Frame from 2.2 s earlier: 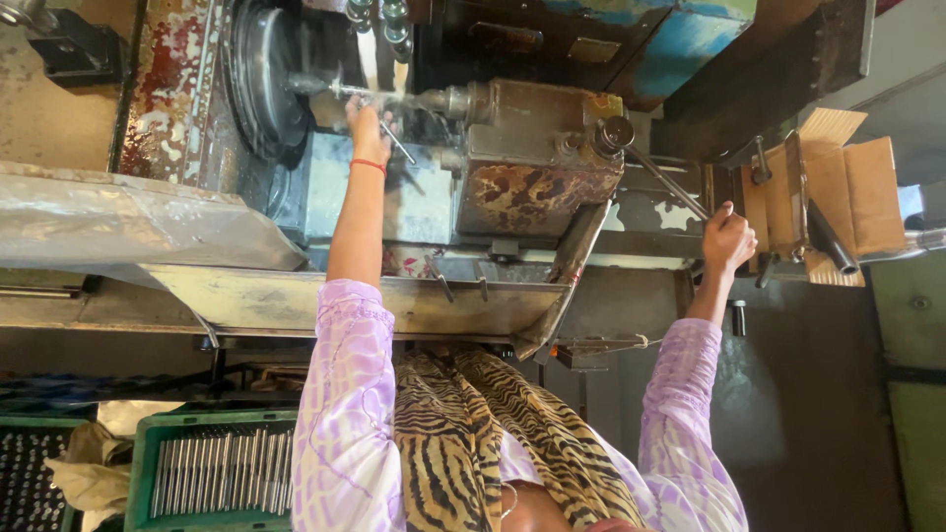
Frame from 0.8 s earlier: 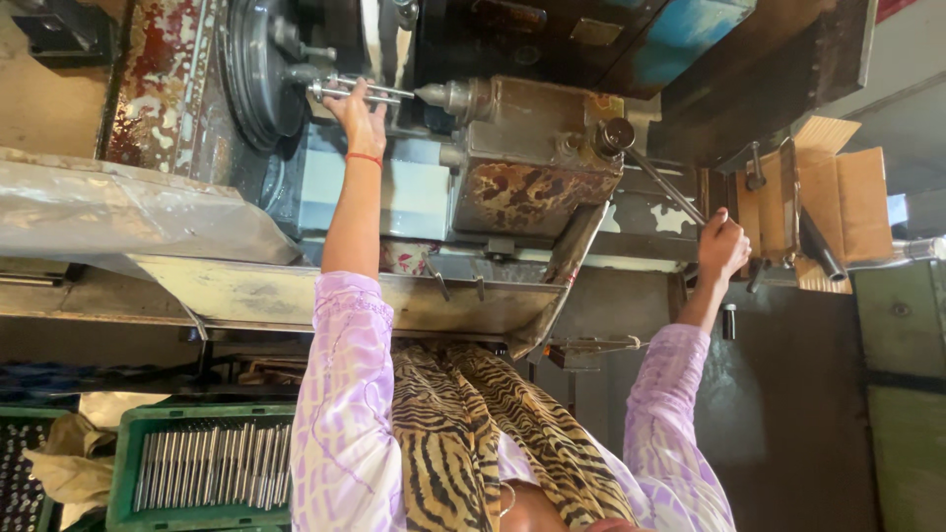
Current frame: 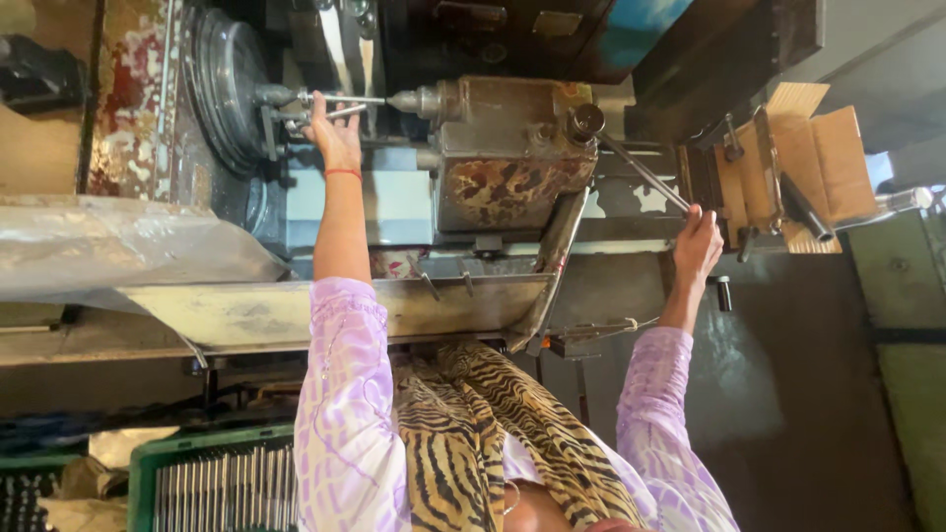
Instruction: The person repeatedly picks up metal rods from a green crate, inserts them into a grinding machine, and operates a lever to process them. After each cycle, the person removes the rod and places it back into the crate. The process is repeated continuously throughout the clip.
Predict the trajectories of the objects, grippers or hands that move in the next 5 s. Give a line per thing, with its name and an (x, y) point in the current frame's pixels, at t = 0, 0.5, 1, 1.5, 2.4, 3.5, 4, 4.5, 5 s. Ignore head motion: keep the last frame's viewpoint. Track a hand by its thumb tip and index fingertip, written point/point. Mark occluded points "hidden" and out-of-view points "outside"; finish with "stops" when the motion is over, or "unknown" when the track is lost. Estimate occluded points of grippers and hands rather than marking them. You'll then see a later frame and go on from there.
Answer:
long steel tailstock lever: (647, 176) (664, 189) stops
steel rod: (337, 114) (334, 118) (257, 352) (192, 517) outside outside hidden hidden hidden
ring-shaped metal drive clamp: (296, 126) (274, 81) (245, 366) (199, 506) outside outside (342, 524) outside outside
left hand: (308, 74)/(297, 84) (315, 74)/(307, 82) (270, 347)/(263, 365) (202, 489)/(213, 508) outside outside outside outside outside
right hand: (696, 197)/(700, 209) (593, 336)/(593, 342) (536, 367)/(530, 373) outside outside outside/(321, 527) outside/(358, 519) outside outside

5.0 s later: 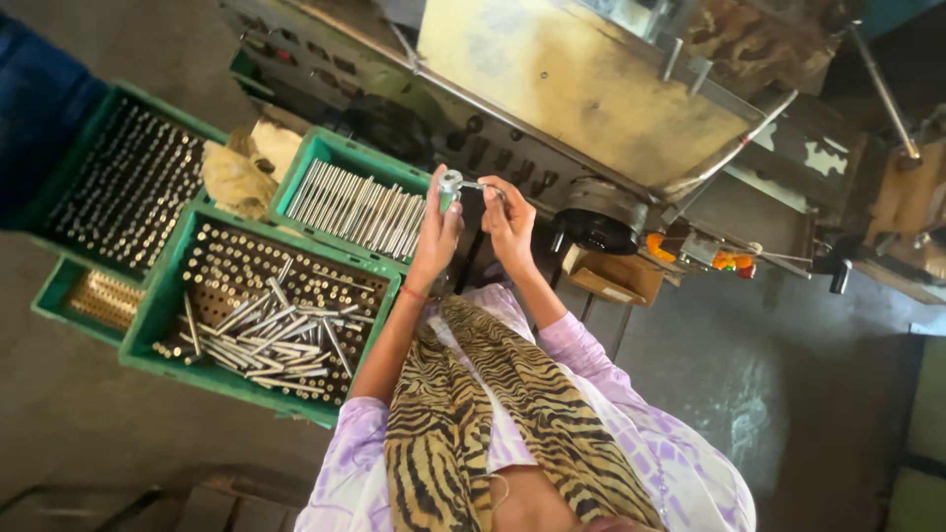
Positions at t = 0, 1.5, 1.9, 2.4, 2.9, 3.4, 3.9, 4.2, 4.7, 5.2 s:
long steel tailstock lever: (884, 92) (884, 92) (884, 92) (884, 92) (884, 92) (884, 92) (884, 92) (884, 92) (885, 57) (875, 75)
steel rod: (446, 195) (458, 245) (476, 206) (501, 211) (488, 244) (495, 208) (450, 228) (442, 153) outside outside
ring-shaped metal drive clamp: (460, 183) (484, 192) (488, 206) (513, 211) (512, 210) (510, 204) (482, 180) (446, 142) outside outside
left hand: (456, 201)/(442, 171) (492, 193)/(486, 193) (506, 211)/(496, 201) (533, 219)/(525, 209) (524, 206)/(517, 197) (528, 203)/(515, 204) (487, 179)/(484, 179) (452, 153)/(442, 139) outside outside
right hand: (489, 193)/(483, 185) (514, 209)/(518, 200) (509, 223)/(519, 214) (537, 235)/(545, 225) (540, 261)/(541, 254) (541, 238)/(535, 241) (540, 205)/(549, 213) (648, 141)/(655, 154) (940, 55)/(939, 72) outside/(929, 93)

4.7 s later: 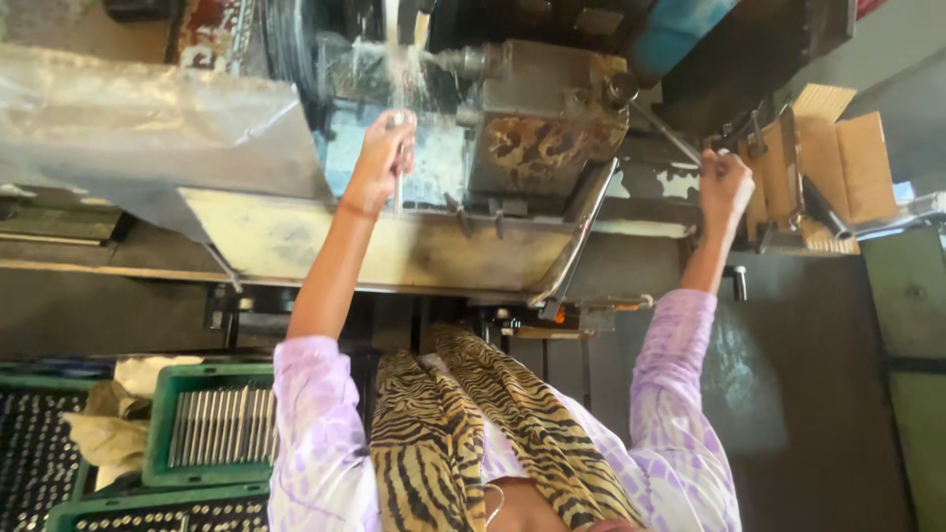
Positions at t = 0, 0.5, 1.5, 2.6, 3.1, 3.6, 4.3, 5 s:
steel rod: (417, 56) (417, 56) (412, 57) (399, 57) (390, 51) (392, 41) (294, 309) (199, 458)
steel rod: (399, 174) (426, 101) (429, 83) (410, 51) (403, 41) (418, 36) hidden hidden
ring-shaped metal drive clamp: (399, 120) (393, 57) (401, 41) (376, 38) (365, 33) hidden hidden hidden
ring-shaped metal drive clamp: hidden (365, 33) (377, 33) (362, 47) (352, 48) (340, 3) (292, 308) (208, 454)
left hand: (413, 115)/(410, 114) (411, 34)/(392, 31) (413, 18)/(397, 18) (397, 23)/(372, 25) (387, 16)/(352, 26) outside/(368, 3) (313, 305)/(279, 307) (207, 433)/(215, 465)
right hand: (704, 143)/(712, 153) (725, 127)/(721, 151) (732, 128)/(725, 153) (733, 128)/(726, 153) (719, 144)/(715, 163) (646, 286)/(641, 294) (491, 308)/(485, 306) (233, 424)/(246, 432)

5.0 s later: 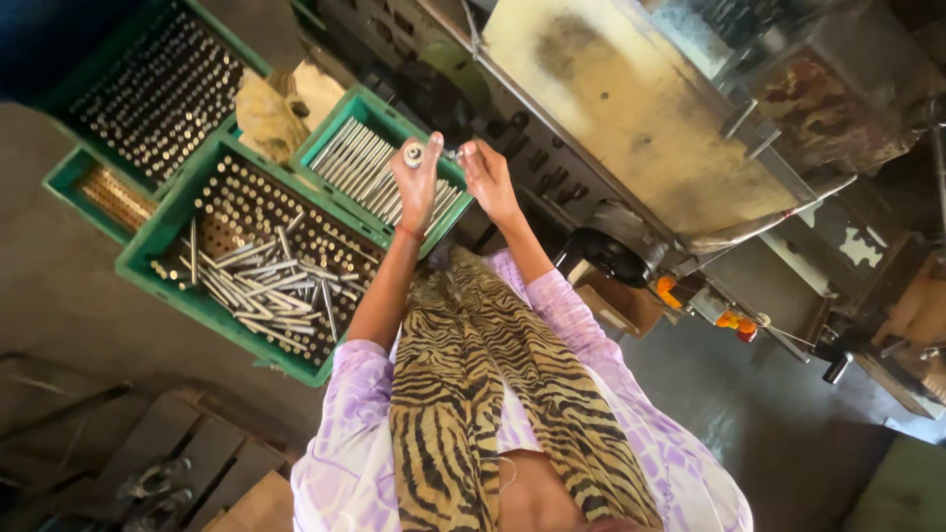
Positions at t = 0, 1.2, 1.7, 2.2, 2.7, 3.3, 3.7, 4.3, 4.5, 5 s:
steel rod: (414, 152) (400, 215) hidden hidden hidden hidden hidden hidden hidden hidden
steel rod: hidden hidden (312, 276) (353, 246) (449, 213) (462, 224) (467, 229) (457, 274) (478, 281) (489, 249)
ring-shaped metal drive clamp: (430, 152) (526, 160) (538, 217) (512, 227) (465, 206) (474, 218) (481, 226) (501, 239) (505, 255) (503, 251)
left hand: (437, 135)/(423, 166) (408, 215)/(417, 201) (353, 239)/(353, 239) (361, 233)/(350, 233) (464, 223)/(464, 195) (487, 232)/(480, 215) (498, 237)/(490, 226) (512, 250)/(513, 240) (516, 265)/(514, 247) (516, 261)/(510, 250)
right hand: (468, 141)/(461, 159) (550, 180)/(553, 172) (554, 230)/(557, 224) (525, 241)/(531, 233) (492, 220)/(491, 208) (525, 224)/(505, 246) (506, 248)/(515, 239) (509, 285)/(509, 279) (529, 314)/(533, 307) (534, 293)/(544, 303)

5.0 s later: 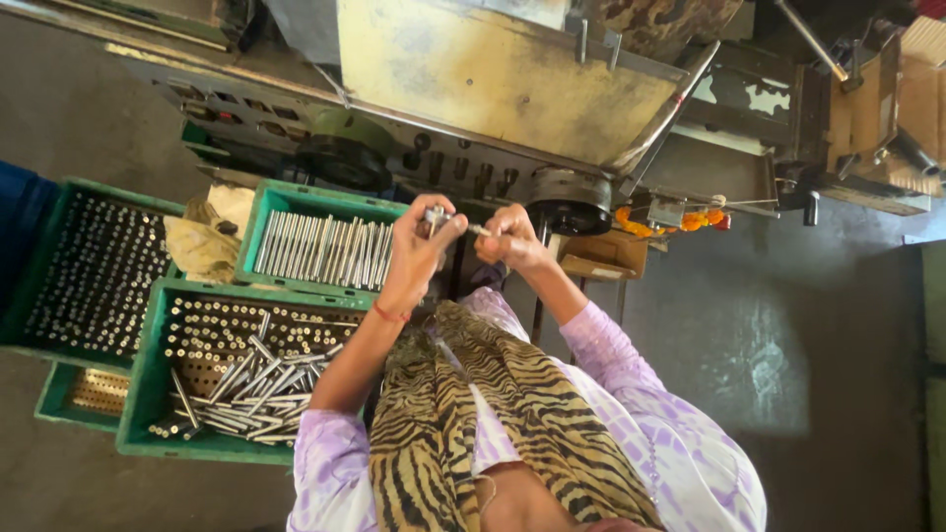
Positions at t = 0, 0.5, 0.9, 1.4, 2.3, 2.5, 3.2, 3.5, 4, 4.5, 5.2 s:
long steel tailstock lever: (813, 41) (813, 41) (813, 41) (813, 41) outside outside outside outside stops
steel rod: (433, 225) (377, 290) (319, 311) (379, 226) outside outside outside outside outside outside outside
ring-shaped metal drive clamp: (446, 220) (356, 262) (284, 294) (357, 187) outside outside outside outside outside outside outside
left hand: (462, 223)/(452, 217) (347, 243)/(351, 261) (265, 282)/(281, 286) (350, 172)/(361, 197) outside outside outside outside outside outside outside
right hand: (492, 242)/(507, 249) (465, 257)/(487, 265) (484, 262)/(501, 270) (514, 186)/(529, 194) outside/(866, 2) outside/(850, 7) outside/(852, 14) outside/(850, 16) outside/(839, 25) outside/(851, 16) outside/(853, 16)

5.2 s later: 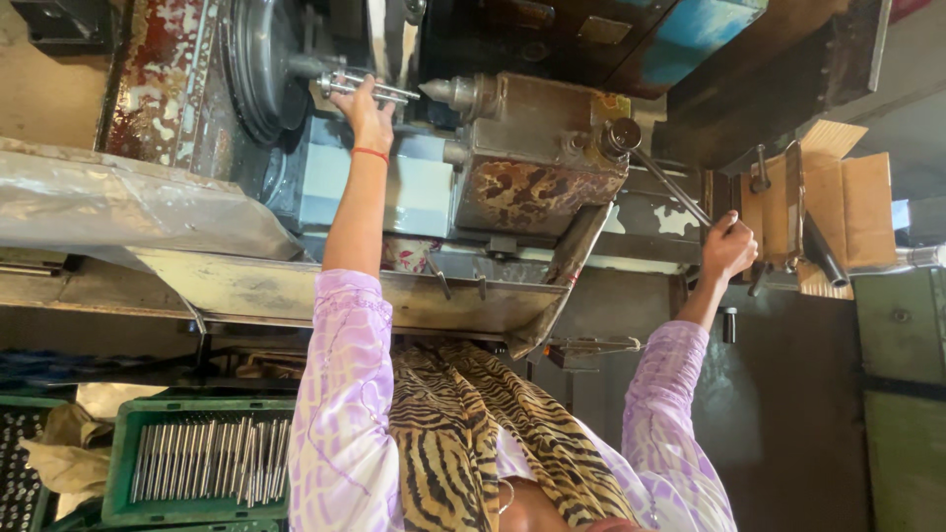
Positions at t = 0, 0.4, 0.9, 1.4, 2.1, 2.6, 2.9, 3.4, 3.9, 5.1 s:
long steel tailstock lever: (673, 188) (668, 191) (684, 206) (684, 206) (684, 206) (684, 206) (684, 206) (684, 206) (684, 206) hidden
steel rod: (370, 95) (370, 90) (368, 97) (334, 235) (218, 459) (195, 521) outside outside outside outside
ring-shaped metal drive clamp: (327, 83) (324, 82) (322, 88) (314, 194) (205, 416) (187, 493) (185, 512) outside (167, 523) outside
small steel wrench key: (482, 285) (482, 285) (482, 285) (482, 285) (464, 283) (236, 515) outside outside (444, 397) (386, 509)
left hand: (370, 64)/(336, 57) (368, 59)/(329, 51) (359, 57)/(335, 60) (337, 209)/(340, 221) (168, 444)/(200, 440) (150, 530)/(152, 505) outside outside outside outside
right hand: (736, 200)/(728, 223) (720, 211)/(714, 232) (724, 254)/(736, 263) (593, 369)/(586, 374) (452, 290)/(469, 297) (220, 531)/(232, 516) outside outside (439, 356)/(453, 352) outside

